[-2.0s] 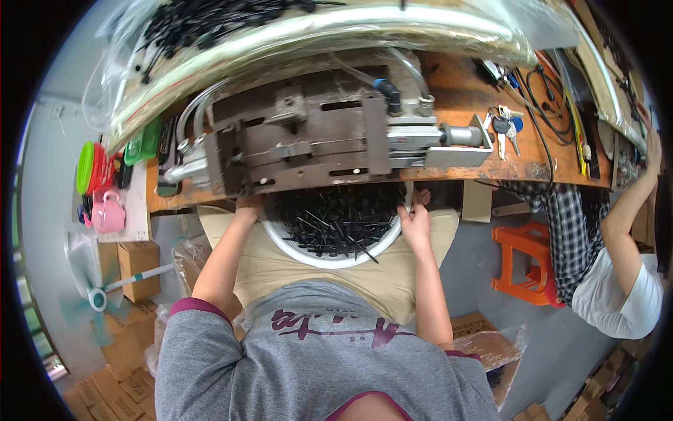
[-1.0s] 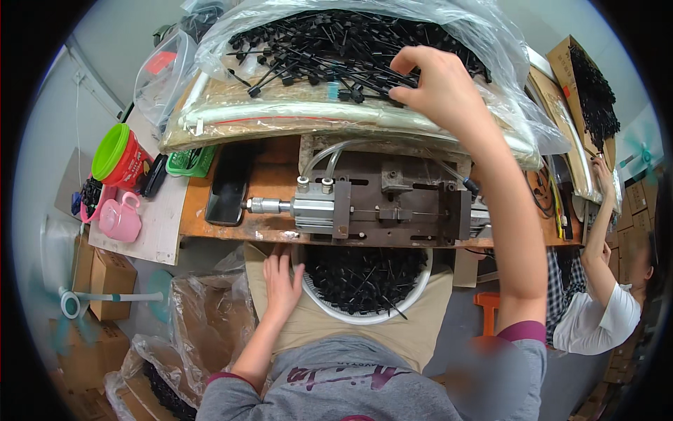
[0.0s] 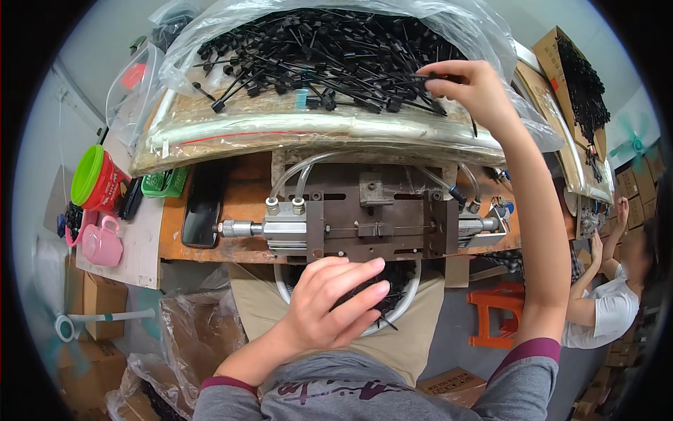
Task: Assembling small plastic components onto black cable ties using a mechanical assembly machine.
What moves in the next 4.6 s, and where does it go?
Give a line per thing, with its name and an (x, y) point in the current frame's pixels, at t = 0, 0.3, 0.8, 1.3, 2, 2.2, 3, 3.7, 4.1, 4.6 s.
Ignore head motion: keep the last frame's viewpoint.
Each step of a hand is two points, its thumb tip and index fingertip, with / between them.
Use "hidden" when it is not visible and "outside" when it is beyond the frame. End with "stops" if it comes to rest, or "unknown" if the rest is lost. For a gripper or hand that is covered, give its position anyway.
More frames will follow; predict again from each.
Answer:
black plastic tie with head: hidden hidden (413, 262) (375, 222) (383, 251) (365, 304) (394, 298) hidden hidden hidden
black plastic tie with head: hidden hidden (424, 210) (446, 239) (426, 270) (420, 277) (376, 223) (343, 301) (344, 270) (317, 270)
black plastic tie with head: hidden hidden (456, 171) (496, 208) (475, 230) (463, 233) (471, 245) (378, 230) (378, 224) (379, 257)
left hand: (374, 308)/(385, 285) (365, 256)/(364, 212) (380, 307)/(400, 283) (370, 278)/(378, 260) (370, 292)/(378, 271) (377, 316)/(365, 261) (367, 281)/(374, 263) (373, 315)/(366, 286) (337, 281)/(361, 295) (327, 286)/(342, 281)
right hand: (432, 81)/(425, 71) (457, 52)/(449, 50) (447, 193)/(434, 179) (482, 220)/(461, 220) (459, 243)/(438, 240) (449, 248)/(427, 246) (472, 257)/(457, 242) (380, 283)/(378, 262) (379, 274)/(377, 256) (372, 302)/(380, 281)

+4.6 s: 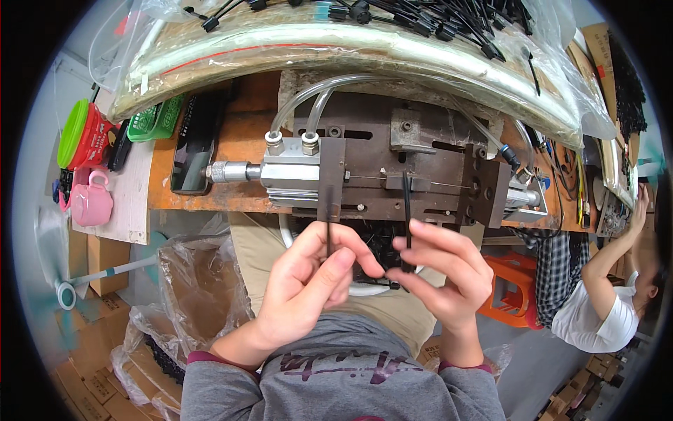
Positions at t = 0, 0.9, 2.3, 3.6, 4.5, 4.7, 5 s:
black plastic tie with head: (408, 219) (401, 270) hidden (451, 242) (450, 248) stops
left hand: (340, 254)/(360, 248) (391, 291)/(394, 271) (335, 296)/(324, 294) (175, 82)/(171, 67) (181, 72)/(181, 58) (183, 75)/(183, 59) (172, 82)/(171, 69)
right hand: (392, 273)/(406, 250) (401, 261)/(398, 244) (630, 161)/(617, 146) (456, 236)/(441, 235) (453, 245)/(441, 240) stops

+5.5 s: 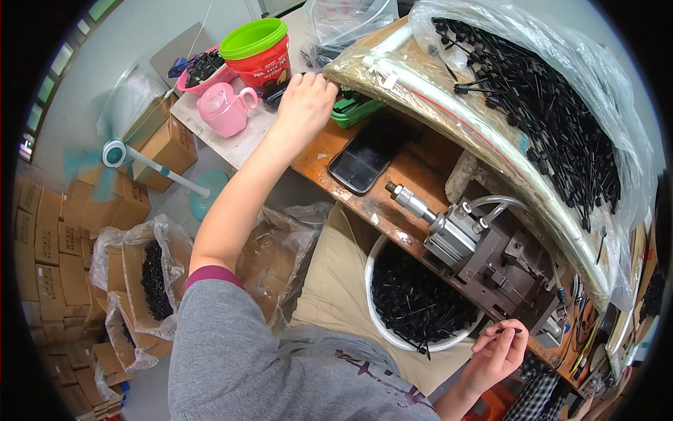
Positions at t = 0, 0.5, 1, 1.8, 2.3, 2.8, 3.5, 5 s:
black plastic tie with head: (507, 330) (472, 319) (460, 330) (465, 331) (463, 334) (463, 334) (463, 334) (480, 333)
small dark hand tool: hidden (408, 269) (423, 339) (429, 339) (428, 340) (432, 338) (433, 338) hidden
left hand: (327, 97)/(326, 92) (400, 275)/(397, 262) (427, 350)/(418, 331) (434, 352)/(418, 335) (434, 352)/(412, 338) (440, 350)/(413, 339) (443, 350)/(413, 339) (441, 356)/(464, 346)
right hand: (512, 328)/(504, 323) (465, 318)/(463, 307) (488, 326)/(485, 314) (500, 320)/(482, 316) (499, 328)/(479, 323) (495, 327)/(479, 321) (490, 326)/(478, 321) (507, 322)/(499, 305)

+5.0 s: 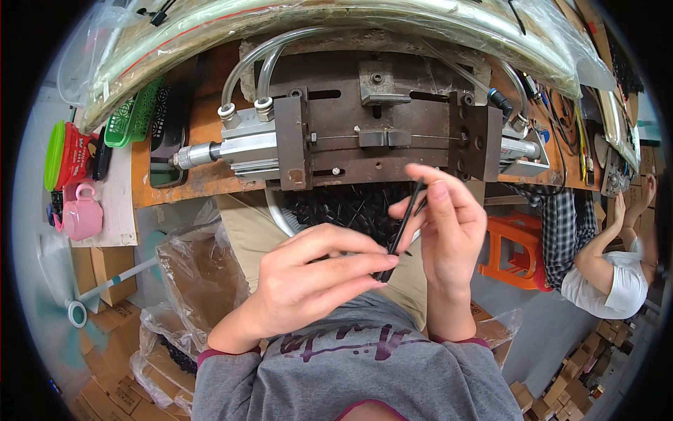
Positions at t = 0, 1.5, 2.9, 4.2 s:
black plastic tie with head: (404, 226) (417, 233) (413, 241) (386, 124)
left hand: (372, 285)/(386, 260) (400, 272)/(409, 246) (380, 301)/(392, 276) (380, 200)/(385, 183)
right hand: (438, 186)/(410, 170) (451, 186)/(430, 184) (422, 212)/(407, 211) outside

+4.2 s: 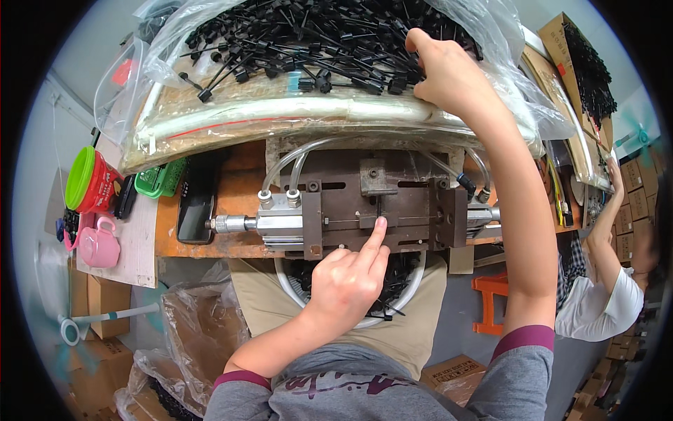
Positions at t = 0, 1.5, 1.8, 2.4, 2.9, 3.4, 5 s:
black plastic tie with head: hidden (379, 212) (378, 211) (389, 240) hidden hidden hidden
black plastic tie with head: hidden (495, 226) (479, 275) (454, 276) (379, 215) (381, 220) hidden
black plastic tie with head: hidden (490, 235) (466, 265) (463, 290) (456, 258) (482, 252) (340, 107)
left hand: (375, 268)/(379, 254) (372, 275)/(371, 264) (371, 272)/(371, 258) (385, 294)/(392, 267) (383, 278)/(389, 255) (376, 281)/(380, 264) (347, 144)/(347, 112)
right hand: (423, 81)/(413, 47) (448, 241)/(454, 229) (441, 258)/(447, 246) (432, 257)/(441, 244) (438, 265)/(440, 260) (483, 251)/(463, 214) (400, 118)/(409, 97)

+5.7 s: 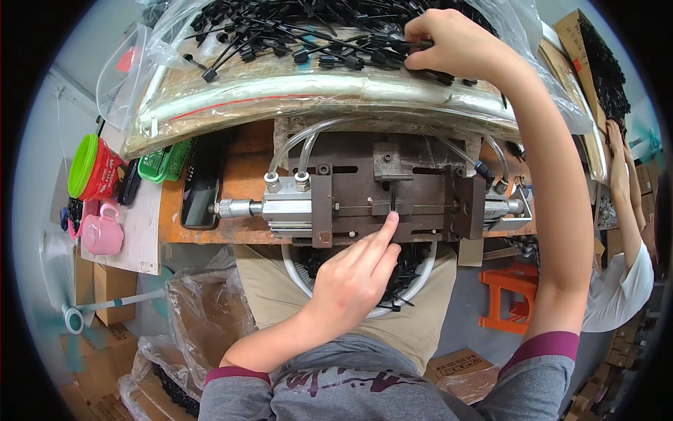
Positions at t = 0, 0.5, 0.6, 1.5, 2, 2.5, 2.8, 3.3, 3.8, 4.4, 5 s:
black plastic tie with head: hidden (418, 62) (410, 56) (453, 148) (337, 227) (386, 212) (393, 193) (388, 216) hidden hidden hidden
black plastic tie with head: hidden (427, 61) (421, 54) (457, 146) hidden hidden hidden (436, 272) (417, 311) (422, 289) (417, 290)
left hand: (388, 267)/(391, 249) (391, 264)/(390, 243) (398, 268)/(397, 239) (404, 235)/(391, 153) (341, 283)/(330, 241) (387, 283)/(386, 260) (390, 260)/(390, 241) (402, 316)/(413, 290) (384, 347)/(398, 332) (384, 338)/(396, 320) (382, 338)/(394, 320)
right hand: (413, 62)/(415, 46) (431, 61)/(430, 45) (435, 54)/(437, 42) (428, 180)/(421, 158) (379, 281)/(375, 269) (329, 301)/(326, 292) (347, 305)/(347, 293) (440, 265)/(431, 257) (462, 245)/(440, 254) (447, 255)/(418, 270) (436, 267)/(410, 277)

